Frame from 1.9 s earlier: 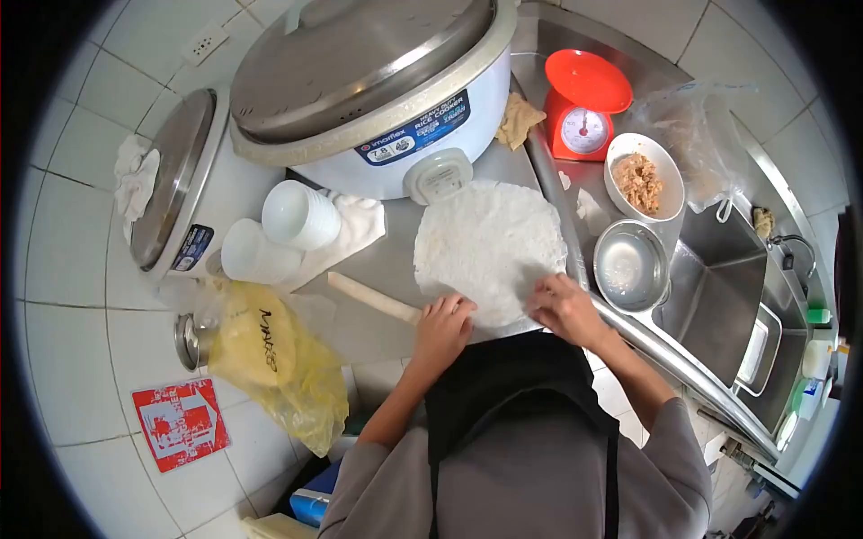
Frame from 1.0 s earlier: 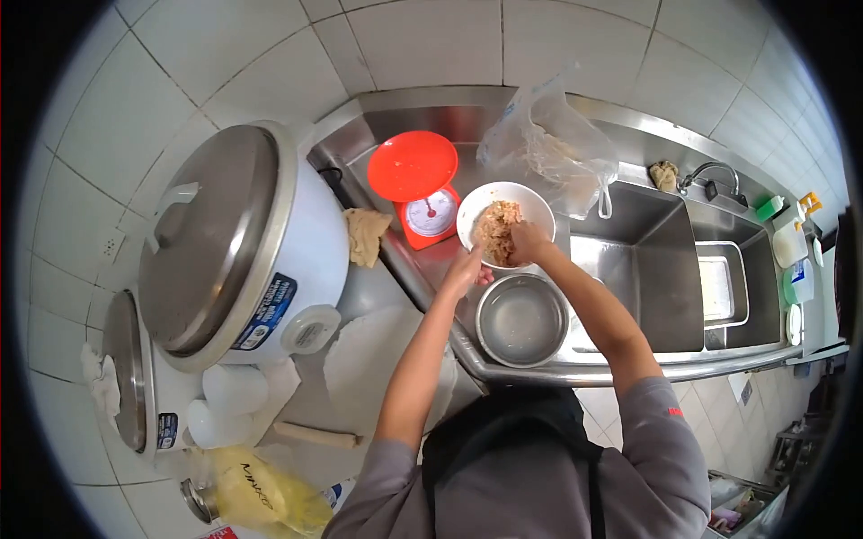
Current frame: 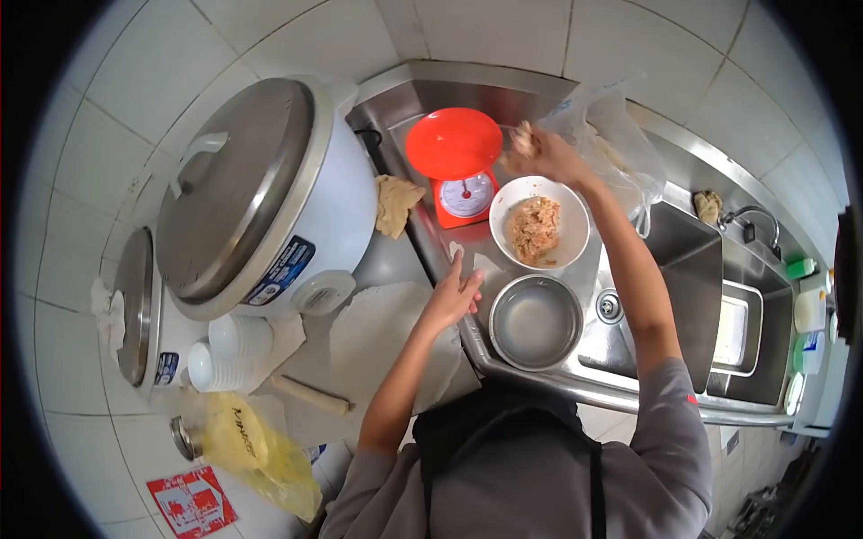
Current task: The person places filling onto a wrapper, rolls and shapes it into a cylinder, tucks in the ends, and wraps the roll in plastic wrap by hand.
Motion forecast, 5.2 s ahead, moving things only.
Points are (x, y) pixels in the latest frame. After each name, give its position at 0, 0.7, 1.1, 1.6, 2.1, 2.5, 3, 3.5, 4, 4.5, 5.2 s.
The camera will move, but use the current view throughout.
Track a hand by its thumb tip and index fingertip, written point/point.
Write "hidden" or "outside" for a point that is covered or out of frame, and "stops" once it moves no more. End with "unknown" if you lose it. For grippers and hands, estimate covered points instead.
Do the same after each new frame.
portion of minced meat filling: (523, 140) (451, 143) (459, 140) stops
left hand: (482, 273)/(453, 255) (365, 379)/(338, 353) (361, 385)/(333, 360) (376, 371)/(349, 339) (378, 370)/(352, 336) (375, 365)/(351, 333) (375, 369)/(348, 337) (496, 322)/(501, 299) (621, 347)/(626, 337) (554, 327)/(559, 317) (381, 368)/(384, 358)
right hand: (508, 166)/(521, 147) (444, 145)/(441, 130) (453, 112)/(460, 106) (541, 228)/(547, 227) (546, 226)/(544, 222) (548, 227)/(546, 225) (456, 135)/(456, 132) (564, 225)/(561, 222) (699, 372)/(695, 381) (650, 288)/(650, 287) (482, 103)/(474, 103)

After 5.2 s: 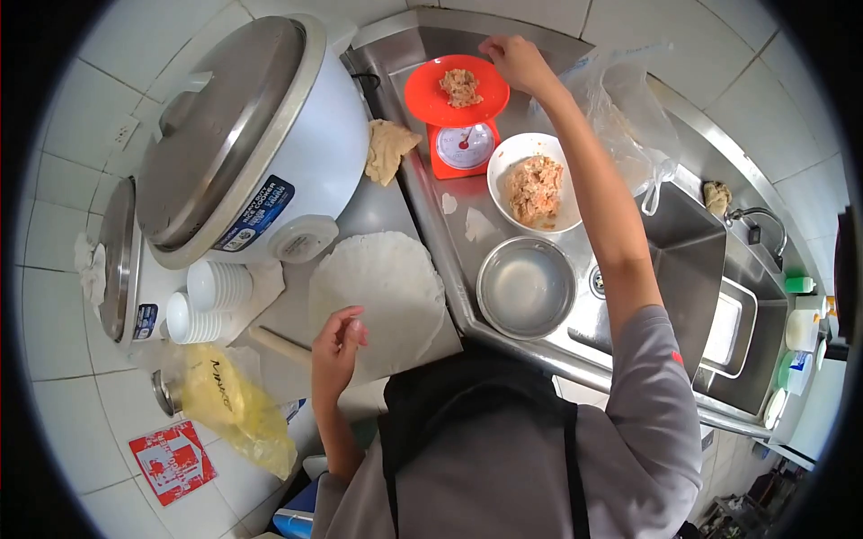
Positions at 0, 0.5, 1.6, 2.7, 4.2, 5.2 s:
portion of minced meat filling: (460, 88) (455, 90) hidden (372, 315) stops
left hand: (357, 323)/(361, 313) (345, 341)/(347, 327) (377, 333)/(360, 300) (373, 324)/(368, 294) (360, 336)/(359, 312) (359, 338)/(356, 316)
right hand: (491, 49)/(483, 49) (438, 87)/(448, 74) (382, 328)/(364, 310) (389, 318)/(374, 306) (399, 319)/(388, 302) (390, 323)/(379, 301)

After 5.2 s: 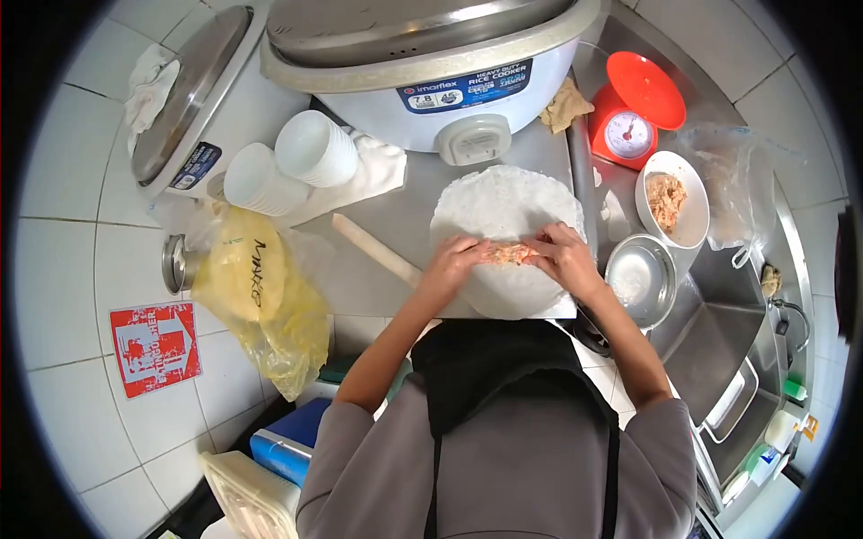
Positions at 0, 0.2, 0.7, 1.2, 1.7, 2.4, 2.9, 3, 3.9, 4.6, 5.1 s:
portion of minced meat filling: (508, 255) (515, 252) (530, 252) (517, 252) (514, 250) (516, 252) (517, 252) (514, 252) (510, 251) (503, 253) (514, 254)
left hand: (481, 270)/(488, 246) (506, 266)/(510, 235) (525, 269)/(525, 242) (549, 268)/(550, 247) (555, 268)/(555, 248) (500, 264)/(497, 241) (489, 264)/(490, 241) (487, 266)/(488, 240) (441, 263)/(438, 236) (478, 259)/(479, 236) (478, 266)/(480, 243)
right hand: (529, 265)/(527, 240) (530, 267)/(527, 242) (549, 267)/(546, 244) (559, 265)/(557, 244) (570, 260)/(567, 248) (564, 257)/(555, 243) (563, 258)/(555, 245) (555, 259)/(551, 243) (475, 263)/(479, 250) (516, 264)/(518, 240) (546, 264)/(545, 241)

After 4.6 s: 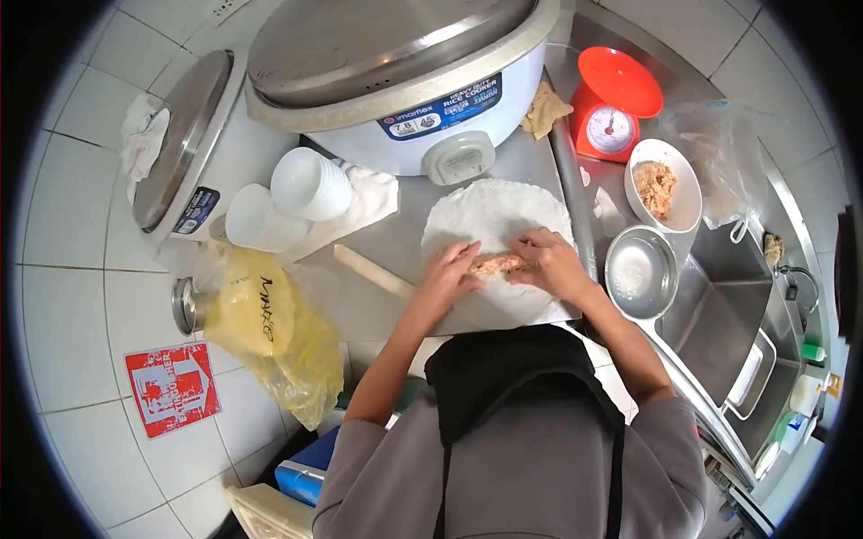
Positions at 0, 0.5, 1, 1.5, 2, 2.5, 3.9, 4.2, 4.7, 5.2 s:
round white spring roll wrapper: (498, 251) (498, 251) (498, 251) (498, 251) (498, 251) (498, 251) (493, 228) (505, 231) (501, 236) (500, 238)
left hand: (477, 273)/(475, 250) (478, 279)/(478, 257) (530, 273)/(532, 247) (543, 272)/(541, 249) (482, 277)/(479, 255) (468, 278)/(463, 257) (493, 265)/(490, 243) (501, 204)/(505, 201) stops
right hand: (514, 273)/(513, 250) (544, 269)/(539, 247) (543, 272)/(539, 245) (556, 265)/(549, 243) (539, 271)/(536, 243) (544, 274)/(544, 249) (527, 263)/(522, 239) (502, 267)/(495, 245) (542, 266)/(539, 248) (518, 272)/(514, 255)

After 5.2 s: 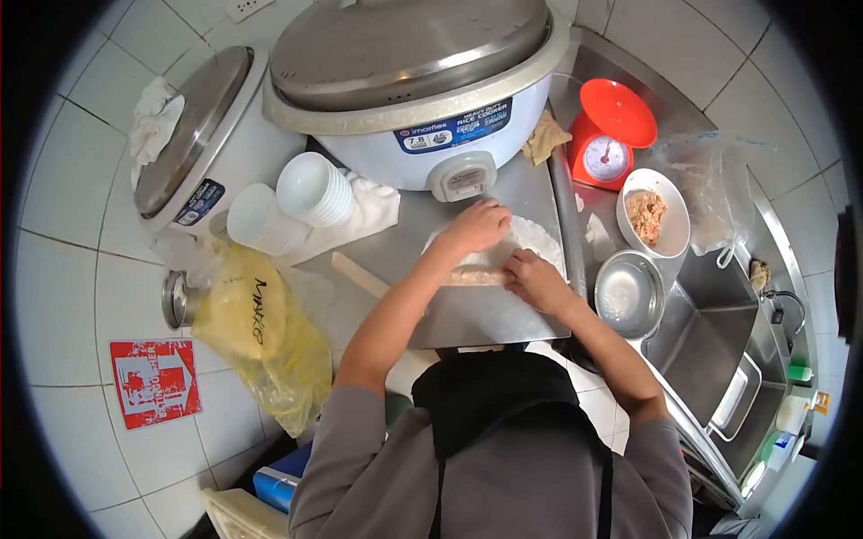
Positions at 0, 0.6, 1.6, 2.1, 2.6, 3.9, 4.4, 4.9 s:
right hand: (512, 289)/(509, 273) (465, 291)/(459, 268) (528, 288)/(527, 271) (513, 289)/(514, 273) (492, 290)/(492, 276) (449, 296)/(448, 282) (455, 302)/(455, 284) (483, 295)/(478, 279)

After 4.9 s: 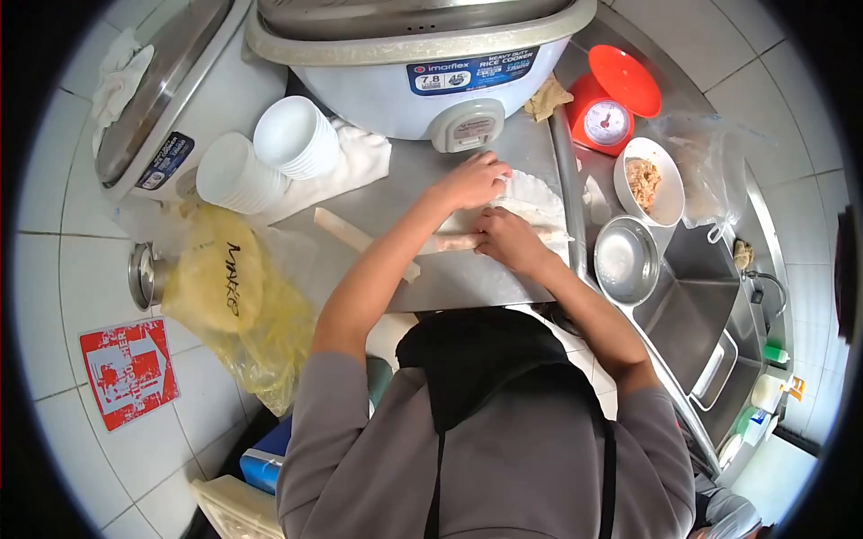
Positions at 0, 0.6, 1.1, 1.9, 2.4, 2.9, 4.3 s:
round white spring roll wrapper: (500, 216) (494, 213) (493, 217) (492, 222) (491, 223) (492, 222) (495, 233)
left hand: (496, 182)/(508, 175) (447, 258)/(447, 241) (512, 252)/(508, 234) (525, 261)/(526, 249) (524, 261)/(523, 251) (510, 262)/(508, 244) (448, 269)/(440, 250)
right hand: (482, 254)/(478, 237) (487, 254)/(487, 240) (529, 206)/(523, 197) (538, 260)/(540, 245) (548, 261)/(548, 251) (533, 264)/(534, 250) (507, 269)/(508, 252)

